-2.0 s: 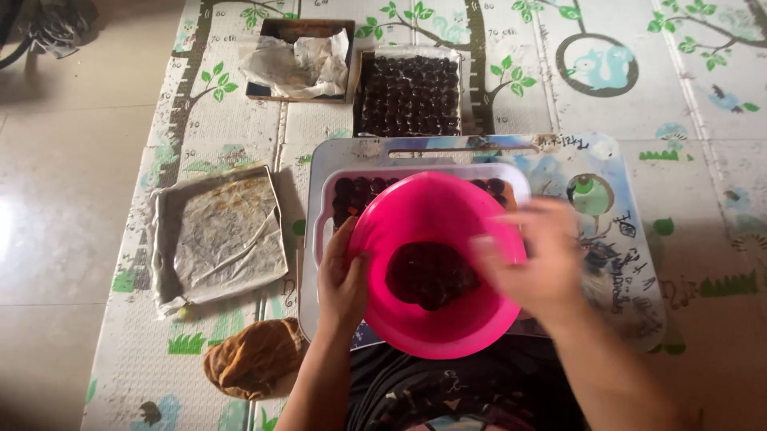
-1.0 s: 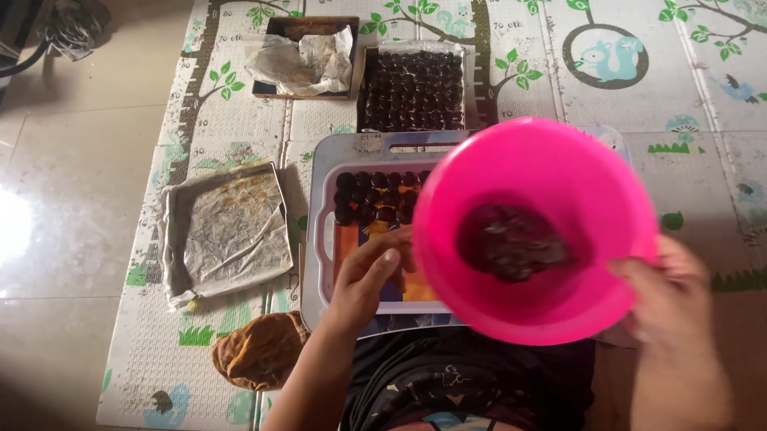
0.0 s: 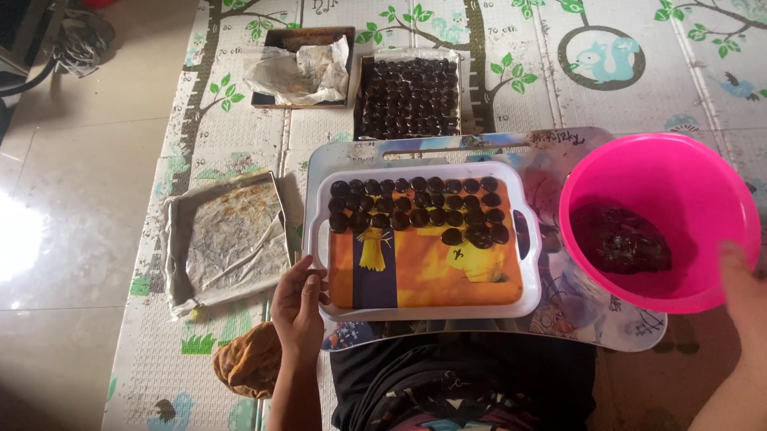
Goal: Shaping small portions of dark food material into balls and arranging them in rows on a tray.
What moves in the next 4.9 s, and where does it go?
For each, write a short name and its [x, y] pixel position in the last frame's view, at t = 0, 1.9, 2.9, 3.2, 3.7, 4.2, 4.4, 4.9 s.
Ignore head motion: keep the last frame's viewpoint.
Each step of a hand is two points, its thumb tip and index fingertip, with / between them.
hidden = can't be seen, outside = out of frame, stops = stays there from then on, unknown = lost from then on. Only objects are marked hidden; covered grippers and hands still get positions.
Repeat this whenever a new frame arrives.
left hand: [312, 279]/[310, 260] [338, 256]/[336, 235] [418, 255]/[421, 237] [417, 243]/[414, 230] [443, 240]/[445, 240] [431, 252]/[437, 244] stops
right hand: [723, 241]/[734, 251] [707, 270]/[713, 227] [444, 263]/[430, 264] [435, 256]/[421, 236] [432, 258]/[427, 226] [437, 256]/[437, 237] [438, 254]/[434, 239] [447, 246]/[441, 238]

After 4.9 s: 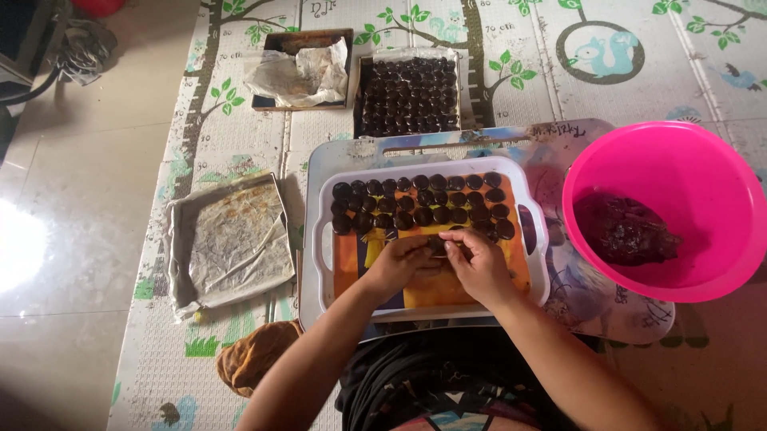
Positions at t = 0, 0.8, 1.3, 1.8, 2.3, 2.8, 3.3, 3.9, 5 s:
small dark dough ball: [437, 249] [443, 236] [440, 235] [439, 230] [440, 229] [432, 207] [425, 184] [436, 189] hidden
left hand: [434, 247]/[439, 240] [442, 230]/[445, 226] [440, 224]/[445, 225] [440, 222]/[446, 221] [441, 225]/[445, 223] [416, 197]/[423, 193] [417, 186]/[419, 171] [428, 189]/[429, 181] [394, 165]/[421, 157]
right hand: [446, 242]/[439, 234] [451, 240]/[451, 234] [443, 250]/[448, 226] [448, 247]/[448, 226] [447, 250]/[447, 228] [454, 228]/[455, 211] [438, 185]/[440, 167] [438, 192]/[443, 189] [411, 210]/[410, 188]

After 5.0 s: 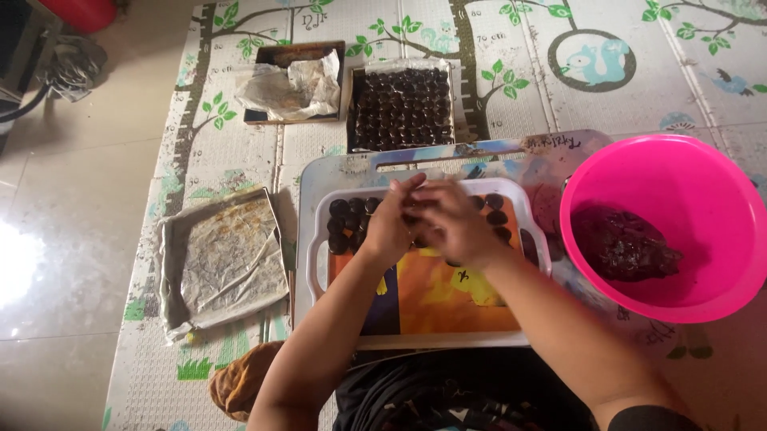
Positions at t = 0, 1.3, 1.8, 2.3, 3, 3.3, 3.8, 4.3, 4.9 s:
left hand: [390, 185]/[418, 175] [345, 182]/[404, 155] [400, 209]/[444, 200] [346, 185]/[408, 162] [391, 211]/[441, 190] [359, 180]/[408, 168] [362, 166]/[422, 174] [416, 190]/[421, 174] [379, 174]/[441, 188]
right hand: [409, 232]/[408, 209] [391, 323]/[382, 201] [405, 294]/[388, 187] [386, 272]/[373, 190] [391, 253]/[380, 184] [382, 258]/[379, 182] [403, 227]/[401, 164] [422, 212]/[425, 191] [421, 221]/[412, 180]

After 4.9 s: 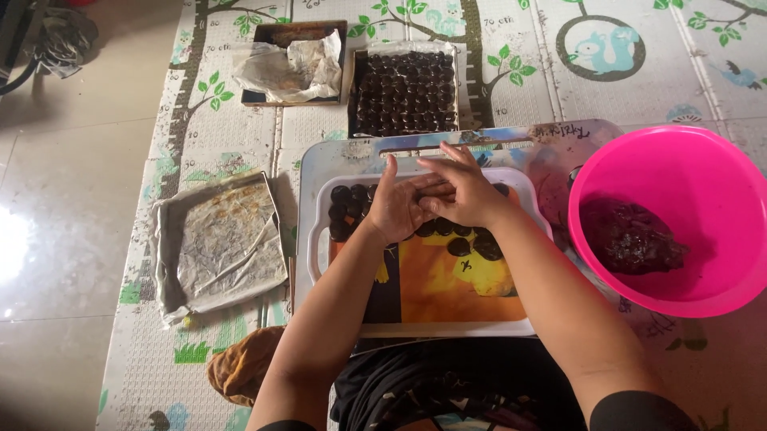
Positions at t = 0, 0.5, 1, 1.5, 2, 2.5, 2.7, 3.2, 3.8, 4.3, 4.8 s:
right hand: [425, 206]/[417, 164] [421, 212]/[426, 181] [423, 204]/[427, 179] [425, 197]/[428, 180] [427, 202]/[428, 178] [425, 211]/[428, 181] [426, 198]/[428, 177] [428, 190]/[427, 176] [425, 210]/[426, 181] [425, 188]/[427, 178] [430, 189]/[425, 173]

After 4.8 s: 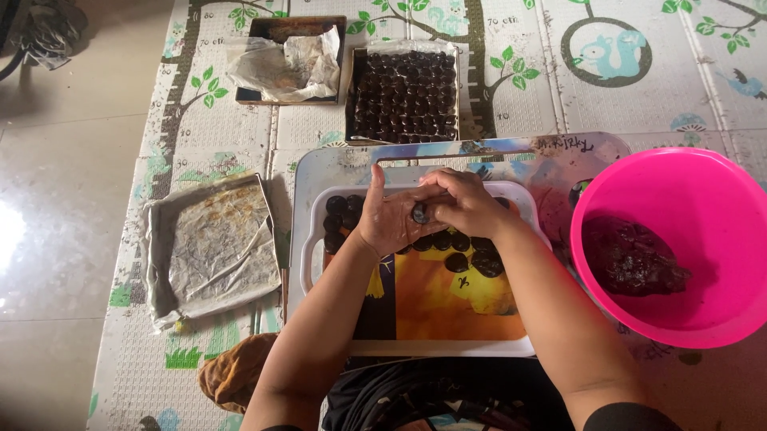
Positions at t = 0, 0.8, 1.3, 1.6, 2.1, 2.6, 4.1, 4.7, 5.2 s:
small dark dough ball: [419, 213] [419, 207] [438, 266] [438, 261] stops
left hand: [368, 165]/[449, 184] [357, 171]/[413, 154] [422, 198]/[408, 157] [401, 192]/[374, 165] [396, 186]/[371, 168] [384, 188]/[377, 179] [367, 191]/[371, 185] [366, 192]/[367, 185] [374, 183]/[365, 168]
right hand: [428, 206]/[423, 189] [424, 211]/[421, 196] [440, 266]/[442, 248] [438, 274]/[447, 254] [435, 276]/[444, 252] [567, 271]/[576, 249] [663, 276]/[659, 241] [659, 260]/[648, 243] [675, 248]/[668, 235]

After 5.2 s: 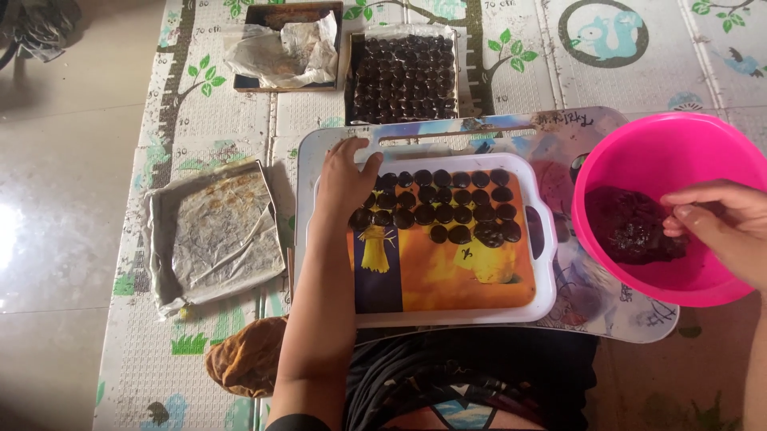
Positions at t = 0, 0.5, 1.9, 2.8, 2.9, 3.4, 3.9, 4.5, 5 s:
small dark dough ball: [671, 210] [490, 232] [420, 133] hidden hidden hidden hidden hidden hidden
left hand: [377, 155]/[369, 143] [455, 235]/[471, 213] [414, 128]/[422, 128] [322, 120]/[385, 93] [319, 119]/[387, 88] [390, 194]/[380, 111] [354, 170]/[368, 95] [339, 127]/[424, 92] [333, 125]/[429, 96]
right hand: [676, 209]/[669, 198] [500, 240]/[490, 231] [425, 142]/[422, 124] [387, 189]/[381, 136] [390, 183]/[397, 105] [383, 212]/[390, 109] [374, 238]/[368, 136] [367, 248]/[353, 142] [381, 229]/[370, 129]

